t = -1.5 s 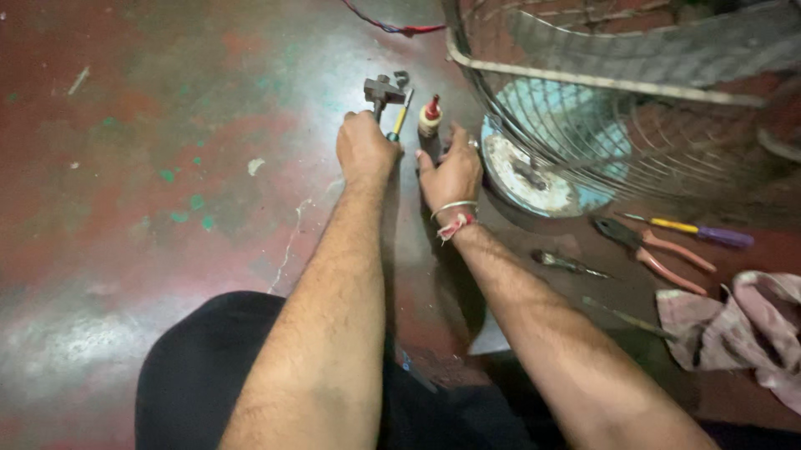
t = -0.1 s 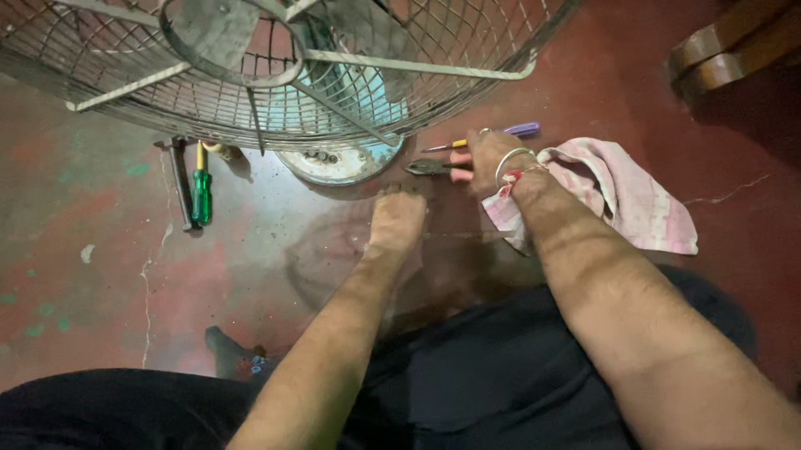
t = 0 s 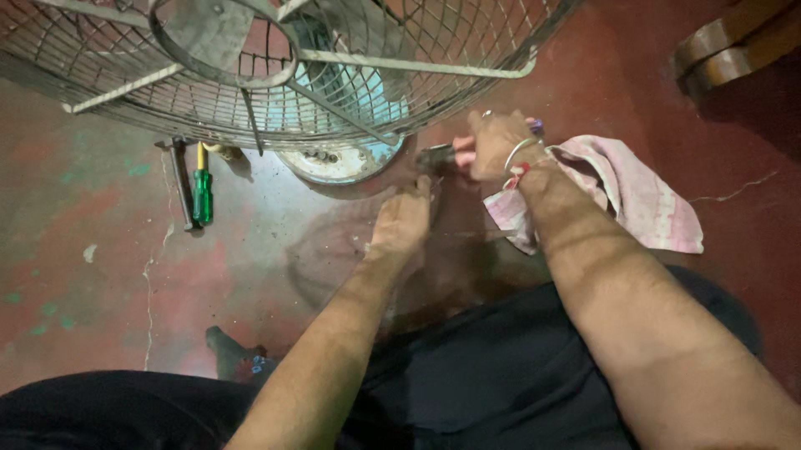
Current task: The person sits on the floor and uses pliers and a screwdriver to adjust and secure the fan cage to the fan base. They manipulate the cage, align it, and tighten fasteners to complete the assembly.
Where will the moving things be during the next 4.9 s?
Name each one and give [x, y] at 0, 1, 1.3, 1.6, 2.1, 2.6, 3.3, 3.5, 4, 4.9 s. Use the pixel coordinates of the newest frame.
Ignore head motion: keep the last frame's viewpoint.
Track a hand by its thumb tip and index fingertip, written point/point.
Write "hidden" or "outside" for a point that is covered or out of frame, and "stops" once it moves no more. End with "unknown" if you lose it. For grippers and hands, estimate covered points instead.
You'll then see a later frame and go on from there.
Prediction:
pliers with orange handles: [456, 155] [463, 163] [436, 193] [333, 217] [218, 196] [209, 180] [139, 168] [111, 171] [125, 181] [125, 181]
purple-handled screwdriver: [501, 135] [476, 175] [420, 213] [363, 251] [233, 242] [201, 228] [206, 217] stops
small dark tester screwdriver: [408, 190] [408, 239] hidden hidden hidden hidden hidden hidden [113, 199] [113, 199]
table fan with wire cage and blue base: [313, 69] [313, 69] [313, 69] [313, 69] [313, 69] [313, 69] [313, 69] [313, 69] [313, 69] outside
left hand: [426, 195]/[421, 187] [416, 234]/[418, 235] [337, 234]/[332, 225] [180, 210]/[169, 206] [165, 188]/[167, 185] [147, 181]/[152, 176] [139, 177]/[135, 183] [126, 173]/[121, 178] [161, 169]/[148, 158] [145, 91]/outside
right hand: [466, 162]/[474, 131] [464, 170]/[488, 157] [440, 206]/[449, 187] [353, 236]/[363, 216] [227, 219]/[250, 207] [207, 200]/[233, 184] [140, 170]/[161, 173] [125, 184]/[133, 169] [271, 228]/[268, 208] [443, 68]/[498, 14]

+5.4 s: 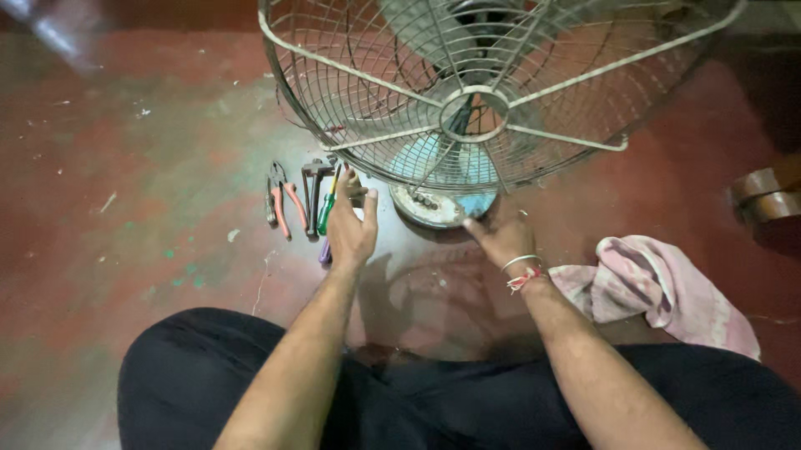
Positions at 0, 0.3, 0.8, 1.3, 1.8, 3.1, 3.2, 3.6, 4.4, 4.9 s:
table fan with wire cage and blue base: [466, 106] [463, 123] [469, 124] [474, 94] [469, 64] [474, 53] [475, 63] stops
left hand: [380, 198]/[351, 173] [431, 234]/[400, 192] [440, 222]/[399, 173] [405, 185]/[379, 161] [371, 149]/[355, 147] [394, 135]/[383, 53] [393, 136]/[382, 53] [389, 100]/[357, 20] [391, 68]/outside [405, 53]/outside
right hand: [468, 228]/[500, 209] [445, 234]/[473, 191] [452, 226]/[469, 198] [482, 200]/[492, 178] [523, 182]/[539, 160] [472, 141]/[476, 132] [473, 137]/[475, 126] [514, 118]/[526, 87] [561, 65]/outside [561, 72]/outside

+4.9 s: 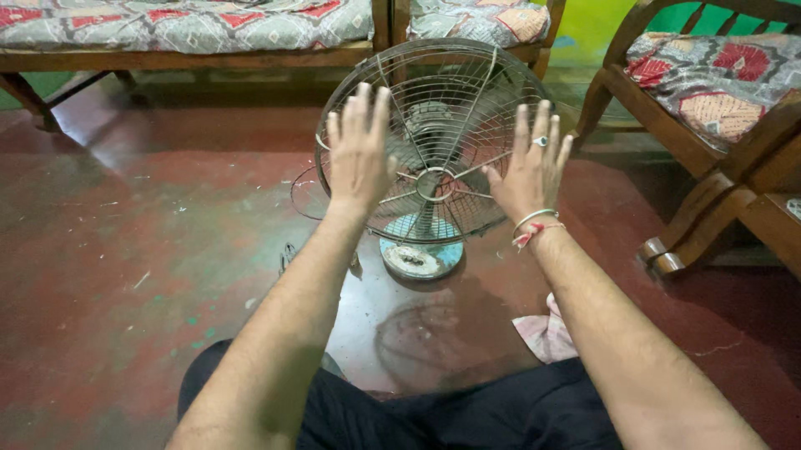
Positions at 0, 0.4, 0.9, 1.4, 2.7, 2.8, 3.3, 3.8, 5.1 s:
left hand: [395, 158]/[381, 89] [398, 166]/[405, 109] [399, 157]/[405, 120] [386, 185]/[398, 142] [380, 158]/[360, 96] [379, 158]/[360, 95] [381, 156]/[364, 96] [382, 156]/[367, 98] [386, 154]/[371, 104]
right hand: [485, 168]/[527, 101] [472, 181]/[487, 119] [464, 194]/[460, 148] [471, 209]/[464, 167] [495, 155]/[518, 95] [495, 155]/[516, 95] [491, 155]/[512, 97] [492, 156]/[513, 98] [493, 161]/[511, 104]

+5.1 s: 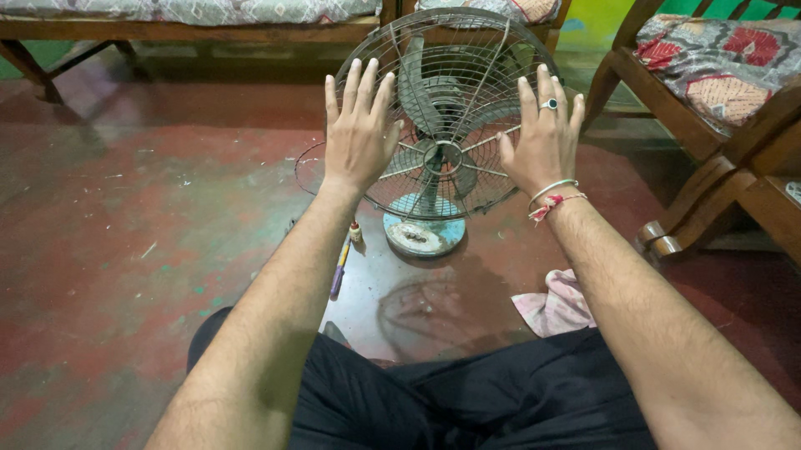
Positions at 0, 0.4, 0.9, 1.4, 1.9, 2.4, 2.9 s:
right hand: [504, 138]/[525, 80] [504, 139]/[528, 81] [508, 145]/[531, 90] stops

